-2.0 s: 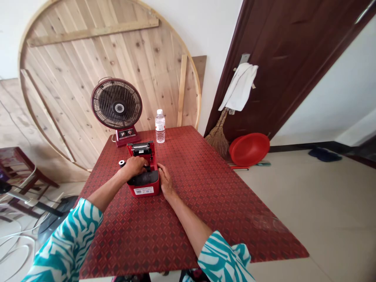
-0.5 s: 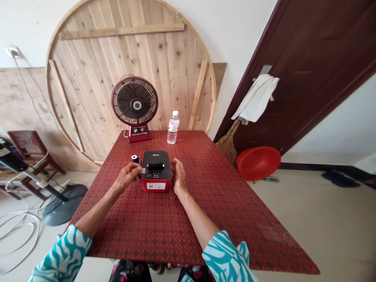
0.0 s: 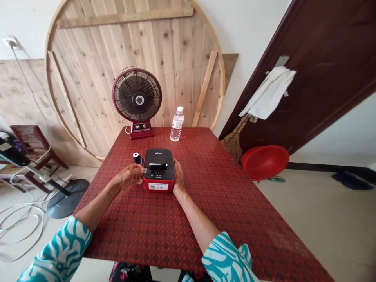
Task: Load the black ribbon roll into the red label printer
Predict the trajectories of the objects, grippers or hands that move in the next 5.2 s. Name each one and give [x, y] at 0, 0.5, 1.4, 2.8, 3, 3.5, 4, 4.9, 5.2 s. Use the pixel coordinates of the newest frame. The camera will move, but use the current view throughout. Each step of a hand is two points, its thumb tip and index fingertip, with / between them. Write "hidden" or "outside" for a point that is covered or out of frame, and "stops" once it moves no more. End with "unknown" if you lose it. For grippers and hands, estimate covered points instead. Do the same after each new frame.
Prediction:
red label printer's hinged black lid: [159, 157] [159, 157] [159, 157] [159, 157] [159, 157] [159, 157] [159, 145] stops
black ribbon roll with white core: hidden hidden [159, 160] [134, 170] stops
black ribbon roll with white core: [136, 158] [136, 158] [136, 158] [130, 149] [136, 149] [158, 159] hidden hidden hidden
left hand: [145, 170]/[142, 170] [146, 160]/[144, 163] [156, 164]/[162, 162] [130, 153]/[131, 149] [135, 153]/[138, 148] [154, 165]/[160, 164] [160, 167]/[162, 165] [141, 165]/[142, 163] [145, 170]/[141, 170]

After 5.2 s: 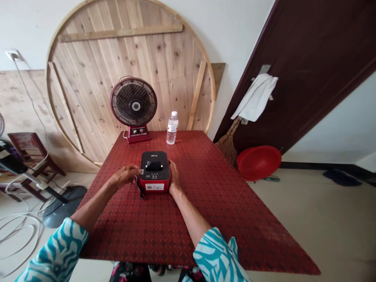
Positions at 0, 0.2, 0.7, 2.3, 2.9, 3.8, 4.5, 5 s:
black ribbon roll with white core: [132, 172] [132, 172] [132, 172] [132, 172] [132, 172] [132, 172] [130, 168] [155, 163]
black ribbon roll with white core: hidden hidden [155, 161] [137, 148] [134, 162] stops
left hand: [143, 172]/[139, 172] [143, 173]/[138, 174] [143, 173]/[138, 174] [136, 151]/[135, 144] [133, 165]/[133, 161] [127, 176]/[120, 178] [133, 170]/[129, 167] [152, 165]/[154, 163]

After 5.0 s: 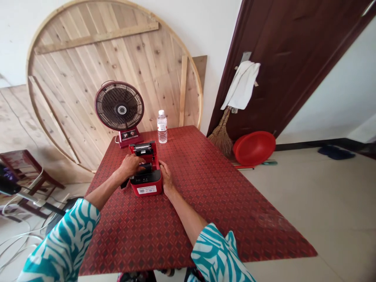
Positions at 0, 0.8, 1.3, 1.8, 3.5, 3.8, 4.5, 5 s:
red label printer's hinged black lid: [143, 149] [144, 158] [144, 161] [143, 149] stops
black ribbon roll with white core: [145, 166] hidden hidden hidden [147, 163] [147, 165] [110, 171] [118, 172]
left hand: [143, 168]/[146, 166] [132, 170]/[139, 168] [126, 175]/[136, 171] [134, 176]/[130, 177] [140, 168]/[146, 169] [144, 168]/[150, 165] [114, 173]/[110, 168] [122, 161]/[123, 160]
right hand: [161, 165]/[158, 161] [160, 156]/[153, 153] [160, 172]/[156, 164] [162, 164]/[160, 160] stops

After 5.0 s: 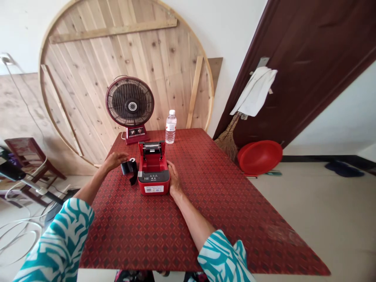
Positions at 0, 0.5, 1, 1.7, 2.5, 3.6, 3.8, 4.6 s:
red label printer's hinged black lid: [152, 148] [152, 148] [152, 148] [152, 148] [152, 148] [153, 158] [153, 159] [152, 148]
black ribbon roll with white core: [133, 164] [133, 164] [133, 164] [133, 163] [154, 162] hidden hidden hidden
left hand: [129, 157]/[130, 156] [123, 170]/[129, 167] [122, 173]/[126, 160] [133, 163]/[132, 162] [154, 165]/[158, 162] [131, 170]/[143, 164] [132, 172]/[143, 167] [141, 173]/[137, 179]

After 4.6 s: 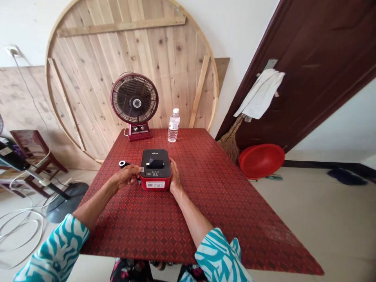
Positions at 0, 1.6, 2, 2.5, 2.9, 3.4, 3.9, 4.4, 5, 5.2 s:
black ribbon roll with white core: [123, 164] [123, 164] [123, 164] [123, 164] [123, 164] [121, 161] [155, 160] [156, 162] hidden hidden
black ribbon roll with white core: hidden hidden [158, 158] [134, 157] stops
left hand: [143, 168]/[138, 174] [155, 165]/[158, 165] [155, 164]/[160, 159] [132, 158]/[133, 153] [125, 157]/[124, 151] [125, 164]/[125, 159] [154, 163]/[158, 159] [158, 165]/[161, 163] [138, 166]/[148, 164] [139, 168]/[148, 165]

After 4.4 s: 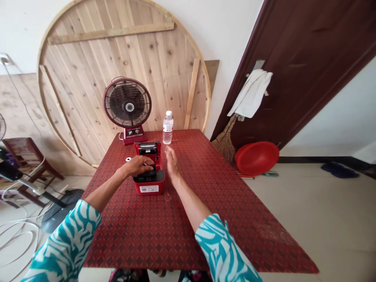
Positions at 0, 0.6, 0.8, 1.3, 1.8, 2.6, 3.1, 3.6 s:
red label printer's hinged black lid: [147, 148] [148, 160] [148, 161] [148, 148] stops
black ribbon roll with white core: [148, 167] hidden hidden hidden hidden [149, 165] [151, 163] [114, 164]
left hand: [152, 169]/[155, 167] [132, 172]/[141, 169] [132, 173]/[142, 169] [138, 172]/[134, 175] [137, 174]/[132, 175] [148, 169]/[152, 169] [148, 165]/[153, 161] [118, 168]/[114, 163]
right hand: [166, 151]/[164, 146] [164, 171]/[160, 163] [165, 172]/[160, 164] [165, 165]/[162, 161] stops

